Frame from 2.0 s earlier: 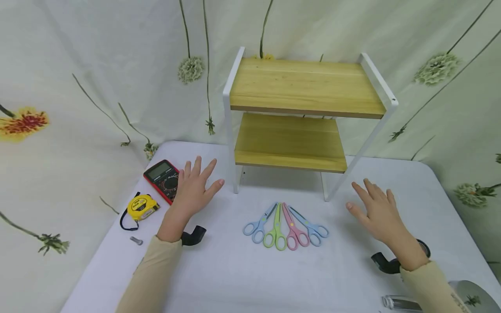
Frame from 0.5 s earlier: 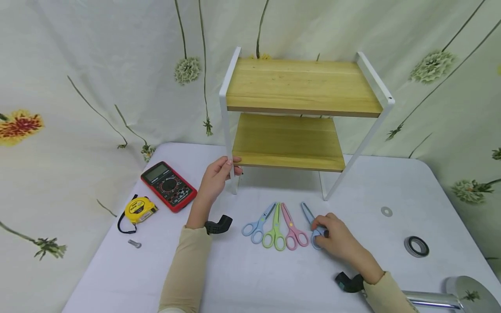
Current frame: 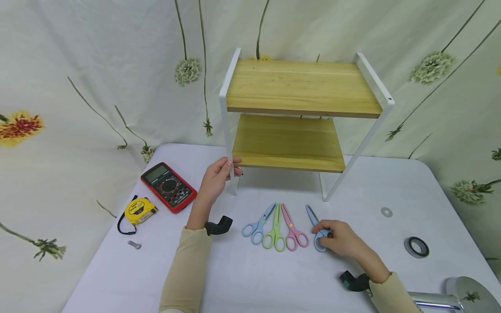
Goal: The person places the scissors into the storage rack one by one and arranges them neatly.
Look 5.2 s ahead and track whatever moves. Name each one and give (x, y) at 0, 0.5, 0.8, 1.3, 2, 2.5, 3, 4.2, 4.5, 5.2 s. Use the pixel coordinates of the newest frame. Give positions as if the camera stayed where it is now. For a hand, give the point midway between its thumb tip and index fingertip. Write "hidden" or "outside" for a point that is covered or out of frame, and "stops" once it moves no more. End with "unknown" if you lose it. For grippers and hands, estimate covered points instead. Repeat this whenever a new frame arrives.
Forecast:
light blue scissors: (317, 226) (311, 220) (299, 191) (266, 92) (248, 83) stops
right hand: (307, 236) (302, 226) (294, 207) (250, 107) (232, 91) (232, 91) (231, 92) (289, 218) (285, 229) (286, 231)

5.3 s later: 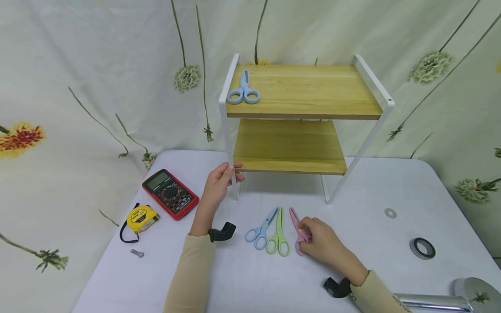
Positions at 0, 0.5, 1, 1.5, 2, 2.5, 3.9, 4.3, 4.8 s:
pink scissors: (301, 231) (306, 230) (306, 230) (307, 208) (297, 96) (280, 87) stops
right hand: (291, 236) (295, 239) (294, 239) (298, 219) (284, 115) (261, 95) (263, 98) (272, 93) (285, 195)

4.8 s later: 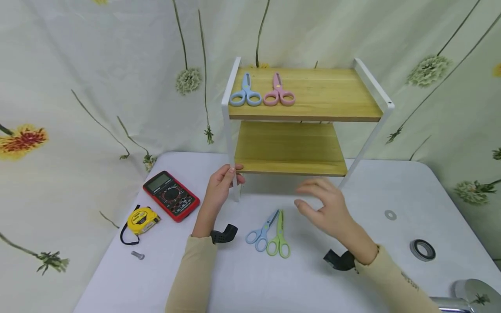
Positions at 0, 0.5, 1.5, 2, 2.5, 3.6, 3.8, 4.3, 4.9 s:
light green scissors: (279, 236) (279, 235) (294, 233) (295, 230) (295, 231) (317, 91) (316, 81) (314, 82) (309, 92)
right hand: (286, 196) (268, 237) (280, 231) (280, 232) (279, 233) (303, 101) (300, 89) (297, 86) (295, 100)

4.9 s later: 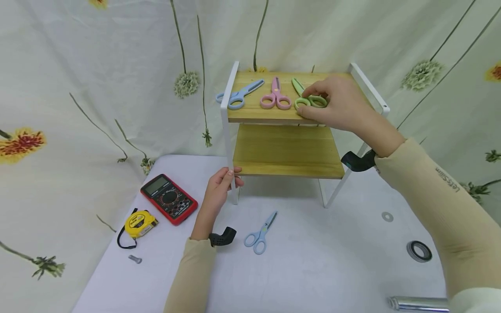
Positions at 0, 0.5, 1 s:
right hand: (291, 103) (290, 104) (274, 90)

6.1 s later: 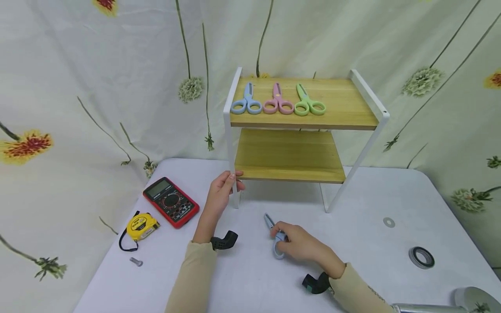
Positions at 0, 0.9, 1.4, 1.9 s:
light blue scissors: (277, 235) (326, 85) (339, 96) (335, 98)
right hand: (266, 239) (312, 90) (324, 96) (321, 98)

